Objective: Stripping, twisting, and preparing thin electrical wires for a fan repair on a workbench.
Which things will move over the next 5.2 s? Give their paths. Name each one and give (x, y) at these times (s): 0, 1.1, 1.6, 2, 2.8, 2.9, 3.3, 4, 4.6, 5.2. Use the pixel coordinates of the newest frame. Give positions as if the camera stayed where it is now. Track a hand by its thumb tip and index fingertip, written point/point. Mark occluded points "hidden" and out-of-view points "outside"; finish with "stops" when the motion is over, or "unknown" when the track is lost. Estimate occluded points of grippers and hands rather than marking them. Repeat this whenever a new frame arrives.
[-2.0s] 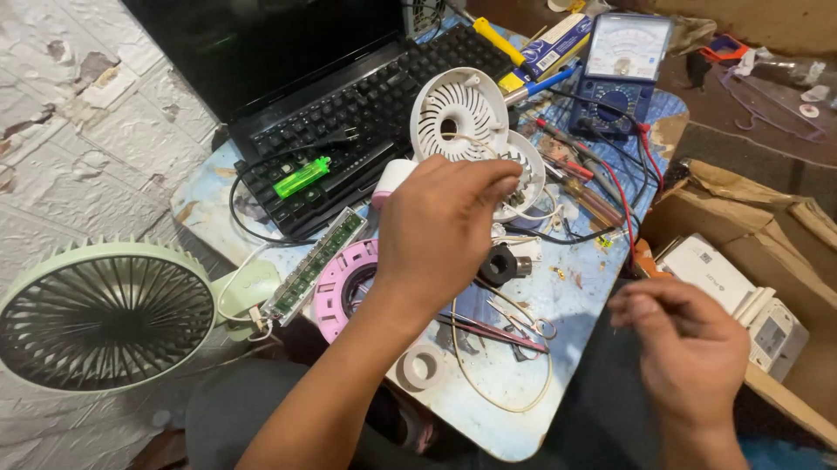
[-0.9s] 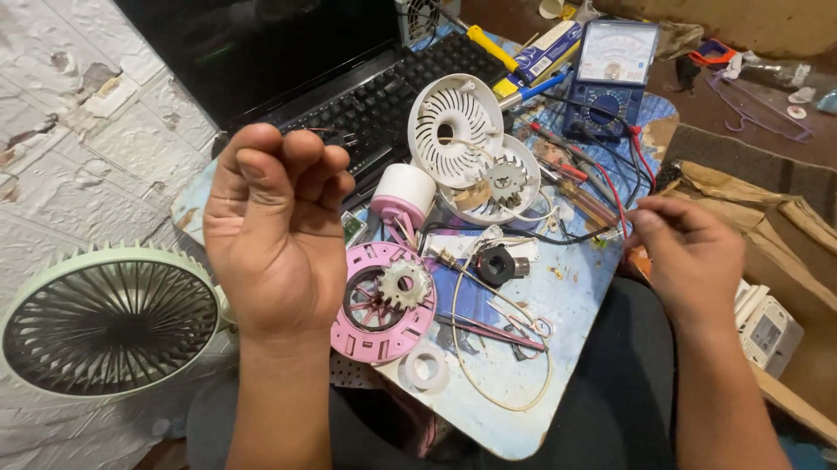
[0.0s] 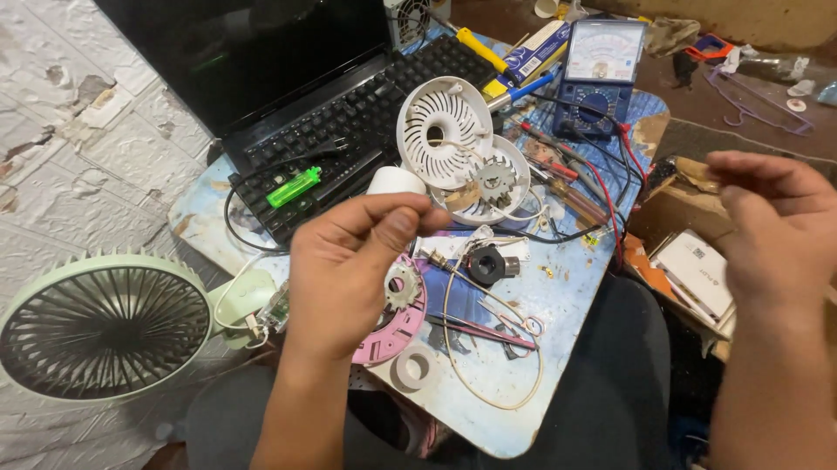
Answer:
thin electrical wire: (442, 209) (457, 267) (458, 285) (461, 292) (472, 304) (472, 307) (476, 333) (466, 347) stops
left hand: (413, 213)/(428, 202) (331, 377)/(269, 301) (414, 320)/(427, 320) (352, 365)/(371, 358) (445, 383)/(414, 322) (451, 369)/(432, 323) (463, 361)/(464, 349) (459, 356)/(461, 344) (462, 358)/(464, 351) (464, 361)/(468, 370)
right hand: (720, 185)/(726, 166) (472, 266)/(460, 265) (486, 280)/(475, 285) (501, 272)/(491, 277) (492, 300)/(484, 307) (495, 304)/(485, 309) (508, 310)/(496, 317) (476, 351)/(473, 350) (482, 353)/(477, 352) (475, 356)/(470, 351)

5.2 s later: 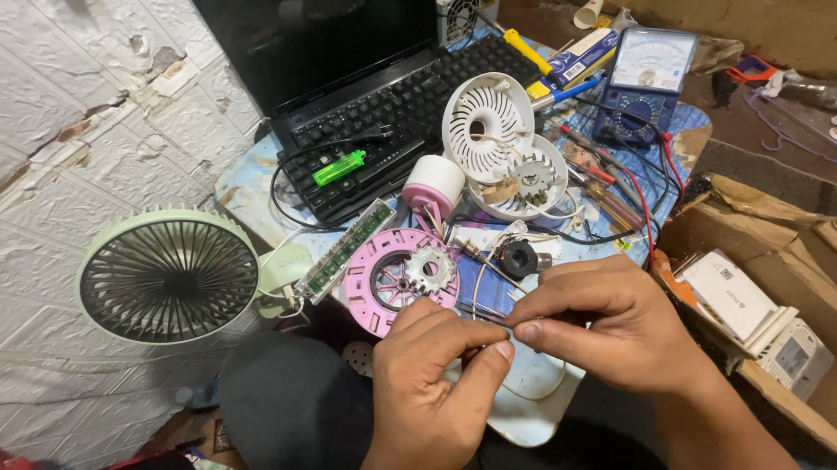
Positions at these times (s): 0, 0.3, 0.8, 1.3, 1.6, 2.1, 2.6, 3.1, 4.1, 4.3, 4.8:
thin electrical wire: (509, 330) (507, 329) (506, 327) (513, 330) (508, 328) (496, 299) (480, 297) (492, 293) (532, 272) (545, 258) (505, 301)
left hand: (507, 338)/(510, 346) (504, 339)/(504, 347) (494, 357)/(505, 322) (503, 339)/(507, 340) (487, 344)/(488, 351) (420, 358)/(412, 321) (460, 317)/(469, 313) (382, 403)/(355, 341) (311, 393)/(329, 385) (267, 402)/(284, 394) (489, 374)/(443, 303)
right hand: (517, 334)/(510, 331) (518, 330)/(512, 330) (521, 330)/(515, 329) (521, 331)/(518, 333) (527, 320)/(523, 326) (515, 296)/(509, 301) (498, 293)/(495, 293) (506, 295)/(501, 293) (550, 271)/(545, 268) (563, 259)/(559, 260) (518, 304)/(513, 303)

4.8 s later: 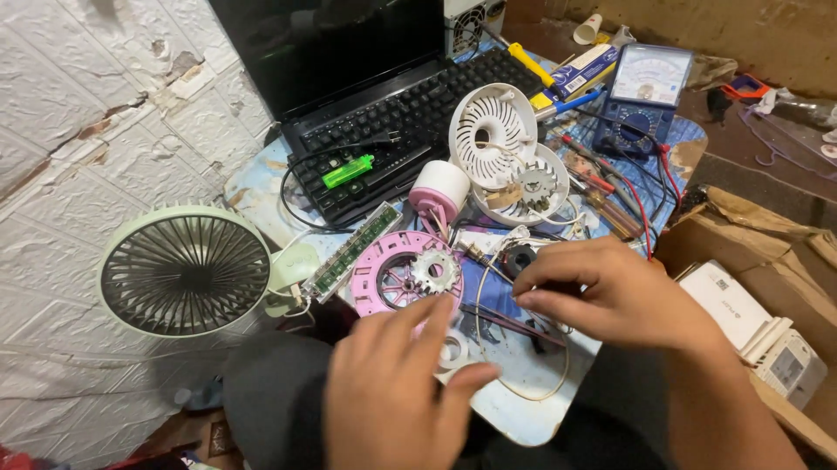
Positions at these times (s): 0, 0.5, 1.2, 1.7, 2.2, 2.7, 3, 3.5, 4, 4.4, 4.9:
thin electrical wire: (510, 299) (512, 311) (519, 298) (520, 299) (525, 301) (520, 287) (517, 296) (553, 280) (575, 251) (588, 248) (545, 283)
left hand: (496, 367)/(451, 299) (466, 336)/(472, 334) (494, 340)/(465, 290) (517, 311)/(512, 312) (512, 323)/(513, 332) (492, 310)/(500, 315) (480, 307)/(492, 313) (449, 305)/(465, 315) (384, 312)/(403, 322) (301, 348)/(324, 353) (500, 383)/(439, 299)
right hand: (523, 302)/(518, 301) (540, 303)/(534, 304) (539, 297)/(527, 298) (534, 301)/(514, 307) (542, 285)/(524, 289) (557, 262)/(539, 272) (553, 312)/(535, 274) (580, 275)/(576, 278) (611, 242)/(602, 251) (614, 231)/(610, 245) (572, 275)/(567, 280)

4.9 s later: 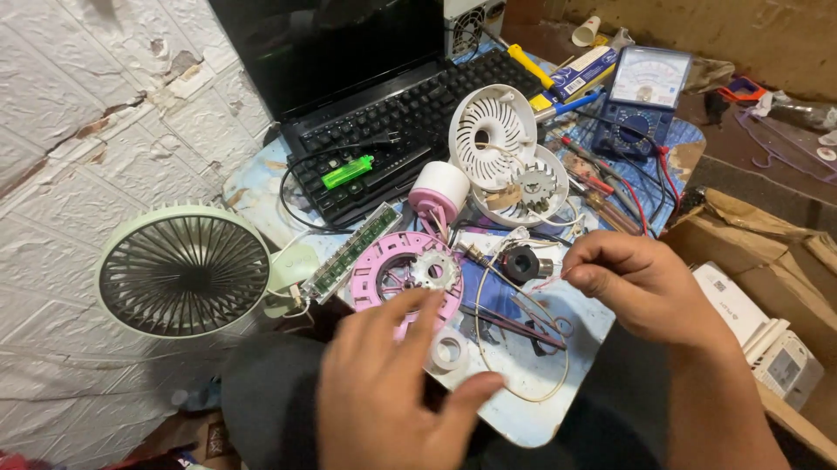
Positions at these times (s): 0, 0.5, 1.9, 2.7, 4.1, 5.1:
thin electrical wire: (547, 282) (558, 278) (566, 223) hidden (506, 357) (485, 358)
left hand: (503, 380)/(442, 297) (440, 341)/(452, 343) (313, 361)/(332, 382) (354, 358)/(365, 377) (513, 380)/(507, 353) (478, 362)/(480, 349)
right hand: (574, 274)/(569, 279) (588, 269)/(580, 274) (585, 225)/(578, 231) (579, 288)/(548, 282) (497, 316)/(476, 314) (521, 316)/(479, 319)

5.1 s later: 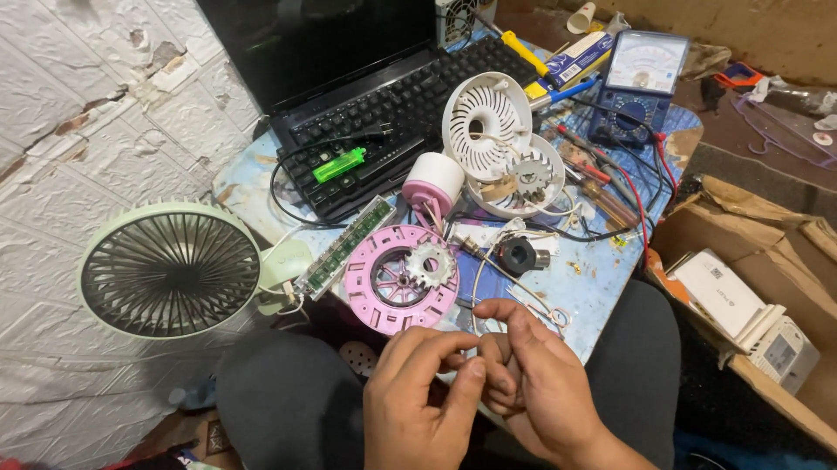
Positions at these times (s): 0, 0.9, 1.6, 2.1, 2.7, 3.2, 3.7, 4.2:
thin electrical wire: (481, 352) (520, 368) (490, 366) (499, 344) (500, 350) (502, 345) stops
left hand: (474, 358)/(477, 344) (515, 384)/(523, 376) (435, 377)/(445, 377) (483, 351)/(487, 342) (495, 358)/(497, 346) (493, 347)/(494, 348) (489, 344)/(488, 340) (490, 344)/(489, 341)
right hand: (517, 309)/(475, 312) (522, 312)/(476, 312) (537, 351)/(529, 345) (516, 350)/(507, 343) (511, 353)/(502, 346) (512, 344)/(504, 346) stops

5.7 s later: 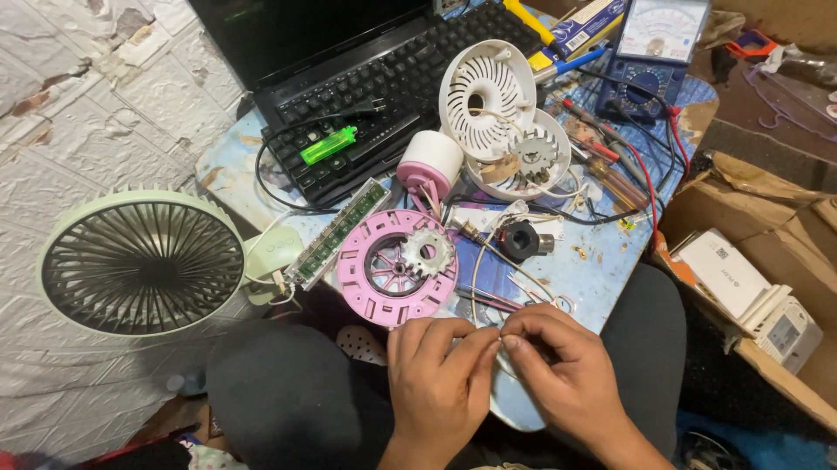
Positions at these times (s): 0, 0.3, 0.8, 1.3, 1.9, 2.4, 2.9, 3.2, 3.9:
right hand: (511, 337)/(505, 342) (511, 339)/(504, 340) (506, 318)/(501, 295) (505, 350)/(501, 339) (506, 342)/(495, 338) (510, 339)/(498, 342) (506, 346)/(499, 330) (515, 338)/(505, 331) (522, 304)/(513, 287)

